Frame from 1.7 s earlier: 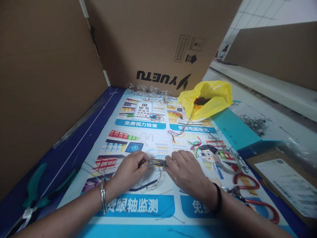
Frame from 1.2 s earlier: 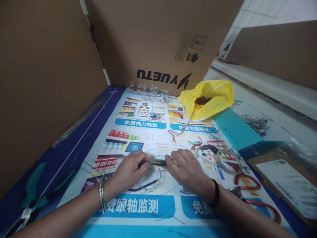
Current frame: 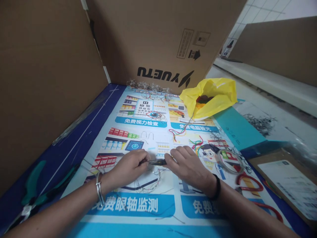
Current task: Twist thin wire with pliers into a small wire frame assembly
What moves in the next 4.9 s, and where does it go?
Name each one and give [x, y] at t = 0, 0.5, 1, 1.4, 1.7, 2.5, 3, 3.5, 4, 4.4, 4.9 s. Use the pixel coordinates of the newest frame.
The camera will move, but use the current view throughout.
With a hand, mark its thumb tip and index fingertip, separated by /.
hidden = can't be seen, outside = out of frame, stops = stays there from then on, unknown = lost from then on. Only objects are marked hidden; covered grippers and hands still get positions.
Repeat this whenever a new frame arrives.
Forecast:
right hand: [168, 162]/[167, 157] [165, 166]/[168, 162] [164, 170]/[167, 163] [169, 164]/[167, 159] [167, 165]/[166, 159] [169, 165]/[170, 163] [166, 169]/[170, 165] [167, 166]/[169, 163] [166, 169]/[166, 167] [165, 170]/[166, 167] [165, 168]/[167, 162]

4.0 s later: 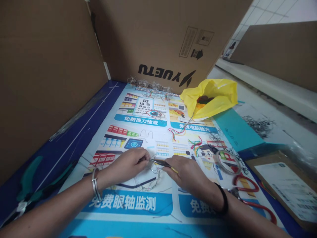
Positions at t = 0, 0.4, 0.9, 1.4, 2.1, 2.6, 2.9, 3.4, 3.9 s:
small thin wire frame assembly: [150, 173] [149, 173] [145, 176] [143, 178] [143, 178] [146, 175] [146, 175] [144, 176] [143, 174]
left hand: [147, 161]/[148, 164] [148, 162]/[148, 165] [146, 164]/[146, 169] [146, 167]/[146, 172] [146, 166]/[145, 171] [147, 164]/[147, 166] [146, 164]/[146, 166] stops

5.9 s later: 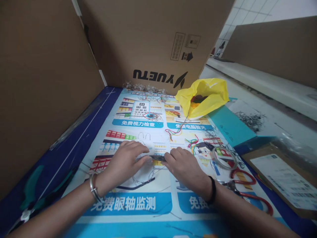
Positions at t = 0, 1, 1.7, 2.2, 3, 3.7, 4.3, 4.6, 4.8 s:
yellow-handled needle-nose pliers: [164, 159] [168, 156] [171, 153] stops
left hand: [149, 157]/[149, 155] [142, 153]/[142, 156] [143, 156]/[144, 159] [144, 156]/[145, 160] [145, 159]/[147, 161] [146, 157]/[146, 161] [146, 157]/[144, 162] [144, 158]/[142, 165] [144, 157]/[142, 164]
right hand: [163, 163]/[168, 161] [162, 164]/[161, 155] [156, 165]/[150, 164] [154, 162]/[150, 162] [154, 163]/[151, 168] [153, 162]/[149, 166] [151, 162]/[149, 167] [153, 162]/[150, 165] [154, 163]/[152, 165]

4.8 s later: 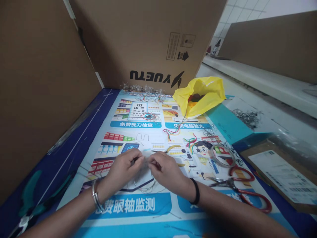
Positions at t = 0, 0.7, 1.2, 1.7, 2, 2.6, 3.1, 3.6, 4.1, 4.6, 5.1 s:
left hand: [142, 158]/[140, 166] [143, 157]/[144, 164] [143, 156]/[142, 163] [143, 156]/[142, 163] [143, 155]/[142, 163] [144, 159]/[143, 162] [143, 157]/[141, 161] [142, 157]/[142, 160] [140, 153]/[138, 157] [140, 154]/[141, 157] [140, 156]/[141, 158]
right hand: [152, 164]/[150, 166] [152, 162]/[149, 167] [152, 162]/[148, 167] [152, 162]/[145, 165] [152, 162]/[145, 165] [152, 162]/[150, 165] [151, 164]/[149, 165] [150, 165]/[149, 166] [175, 163]/[170, 146] [175, 158]/[171, 155] [166, 162]/[166, 159]

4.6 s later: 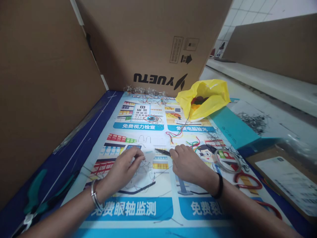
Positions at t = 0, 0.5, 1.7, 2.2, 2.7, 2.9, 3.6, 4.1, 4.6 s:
yellow-handled needle-nose pliers: [170, 154] [167, 161] [151, 164] stops
small thin wire frame assembly: [144, 170] [143, 171] [145, 177] stops
left hand: [142, 156]/[143, 160] [142, 158]/[142, 161] [142, 160]/[143, 161] [143, 159]/[143, 163] [146, 162]/[142, 161] stops
right hand: [177, 161]/[174, 158] [168, 165]/[168, 162] [157, 168]/[148, 162] [158, 170]/[148, 163] [158, 170]/[149, 162] stops

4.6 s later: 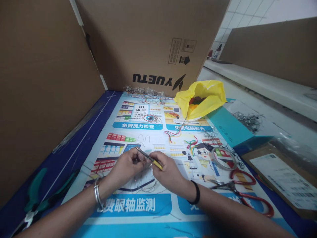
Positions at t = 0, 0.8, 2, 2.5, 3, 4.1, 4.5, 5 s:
left hand: [147, 161]/[142, 160] [148, 161]/[144, 162] [141, 161]/[145, 161] [142, 160]/[145, 159] [144, 159]/[145, 158] [144, 159]/[144, 158] [144, 159]/[144, 157] [148, 162]/[147, 158]

